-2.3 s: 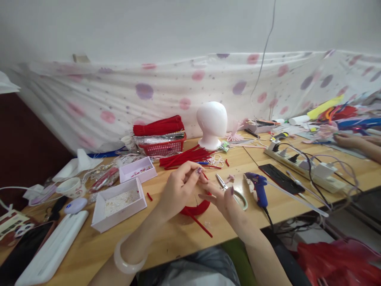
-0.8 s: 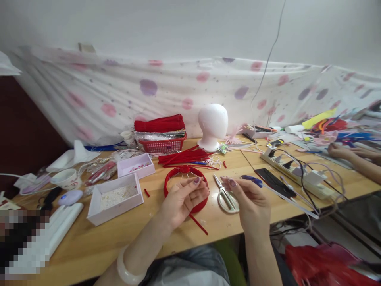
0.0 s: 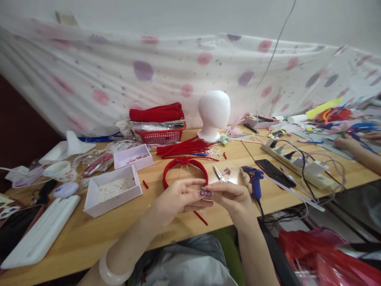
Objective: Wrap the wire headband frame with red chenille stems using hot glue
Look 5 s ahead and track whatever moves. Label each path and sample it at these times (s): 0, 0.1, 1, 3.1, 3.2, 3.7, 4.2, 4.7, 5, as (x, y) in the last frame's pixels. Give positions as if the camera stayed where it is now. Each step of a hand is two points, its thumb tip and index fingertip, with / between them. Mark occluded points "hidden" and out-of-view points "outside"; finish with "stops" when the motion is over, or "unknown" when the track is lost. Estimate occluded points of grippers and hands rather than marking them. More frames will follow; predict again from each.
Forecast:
red-wrapped wire headband frame: (185, 175) (185, 175) (185, 175) (185, 175) (185, 175) (185, 175) (185, 175) (179, 163) (179, 162)
red chenille stem end piece: (201, 218) (201, 218) (201, 218) (201, 218) (201, 218) (201, 218) (201, 218) (195, 210) (193, 207)
left hand: (210, 193)/(208, 183) (209, 193)/(207, 181) (208, 190)/(209, 179) (260, 194)/(272, 200) (217, 182)/(216, 185) (166, 192)/(166, 180) (167, 192)/(170, 183) (169, 196)/(175, 187) (170, 195)/(173, 184)
right hand: (208, 192)/(207, 187) (211, 189)/(211, 182) (217, 180)/(208, 169) (225, 192)/(220, 195) (225, 196)/(220, 198) unknown

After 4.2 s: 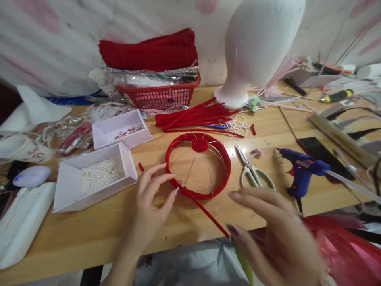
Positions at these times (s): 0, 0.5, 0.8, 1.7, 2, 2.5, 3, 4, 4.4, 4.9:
blue hot glue gun: (304, 168) (304, 168) (304, 168) (304, 168) (304, 168) (304, 168) (307, 196) (248, 223) (248, 224) (251, 224)
red chenille stem end piece: (214, 222) (207, 206) (204, 199) (218, 206) (217, 207) (205, 213) stops
left hand: (171, 188)/(175, 178) (174, 191)/(182, 180) (175, 190)/(180, 176) (180, 200)/(188, 186) (192, 198)/(200, 184) (193, 198)/(199, 184) (190, 199)/(199, 185) stops

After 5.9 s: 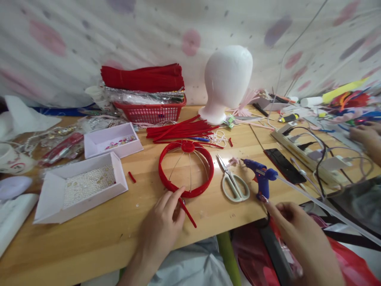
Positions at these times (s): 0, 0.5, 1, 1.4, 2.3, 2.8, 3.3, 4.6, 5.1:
red-wrapped wire headband frame: (186, 168) (187, 168) (186, 167) (187, 166) (187, 166) (186, 167) (185, 169) (183, 181) (182, 182)
red chenille stem end piece: (189, 215) (200, 210) (206, 188) (209, 180) (205, 185) (206, 185) (207, 184) (209, 191) (209, 194)
left hand: (176, 205)/(185, 188) (181, 205)/(185, 187) (183, 208)/(183, 186) (183, 207)/(185, 184) (182, 208)/(185, 183) (182, 209)/(177, 183) (181, 210)/(181, 184) (181, 203)/(182, 193) (178, 194)/(177, 186)
right hand: (258, 195)/(267, 208) (202, 213)/(199, 211) (206, 188)/(212, 196) (211, 180)/(214, 187) (207, 183)/(211, 189) (207, 185)/(211, 189) (207, 186)/(212, 190) (206, 190)/(215, 197) (211, 194)/(215, 200)

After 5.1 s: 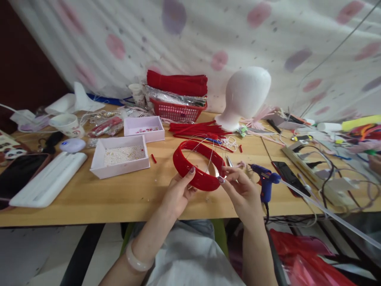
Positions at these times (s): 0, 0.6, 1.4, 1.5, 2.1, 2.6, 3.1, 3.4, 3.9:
red-wrapped wire headband frame: (199, 164) (203, 164) (182, 153) (177, 149) (182, 148) stops
scissors with pale green handles: (232, 167) (232, 167) (234, 175) (233, 173) (215, 193) (210, 188) (209, 193) stops
red chenille stem end piece: (219, 180) (225, 178) (207, 166) (204, 160) (211, 154) (212, 155) (210, 157) stops
left hand: (197, 169)/(194, 169) (206, 171)/(200, 168) (182, 154)/(178, 152) (179, 152)/(174, 148) (192, 152)/(183, 147) (193, 155)/(184, 151) (194, 156)/(187, 155) (195, 156)/(187, 156) (196, 158)/(190, 162)
right hand: (221, 178)/(224, 184) (225, 179)/(228, 187) (232, 178)/(236, 182) (232, 177)/(238, 185) (230, 208)/(210, 205) (215, 200)/(203, 201) (194, 199)/(207, 200) (192, 203)/(205, 201) (194, 194)/(202, 201)

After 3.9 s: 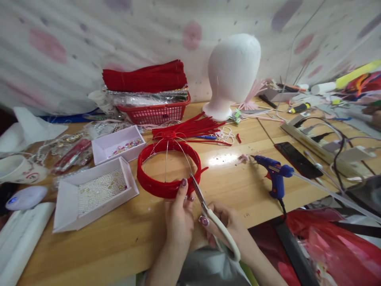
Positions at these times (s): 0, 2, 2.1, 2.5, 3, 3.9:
scissors with pale green handles: (211, 216) (234, 184) stops
red chenille stem end piece: (204, 170) (199, 168) (199, 169) (199, 175) (202, 184) (205, 188)
left hand: (189, 180)/(183, 181) (180, 179)/(175, 178) unknown
right hand: (197, 224)/(209, 224) (236, 185)/(236, 186) (230, 181)/(227, 179) (202, 173)/(201, 177) (207, 181)/(207, 187) (201, 190)/(199, 181)

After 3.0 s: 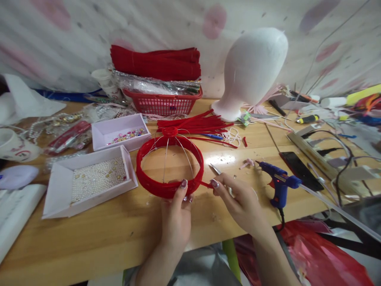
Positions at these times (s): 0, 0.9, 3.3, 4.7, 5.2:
red-wrapped wire headband frame: (170, 165) hidden hidden (174, 172) (172, 168)
red chenille stem end piece: (207, 185) (210, 190) (279, 184) hidden hidden
right hand: (213, 183)/(212, 189) (205, 191)/(205, 182) (281, 194)/(275, 180) unknown

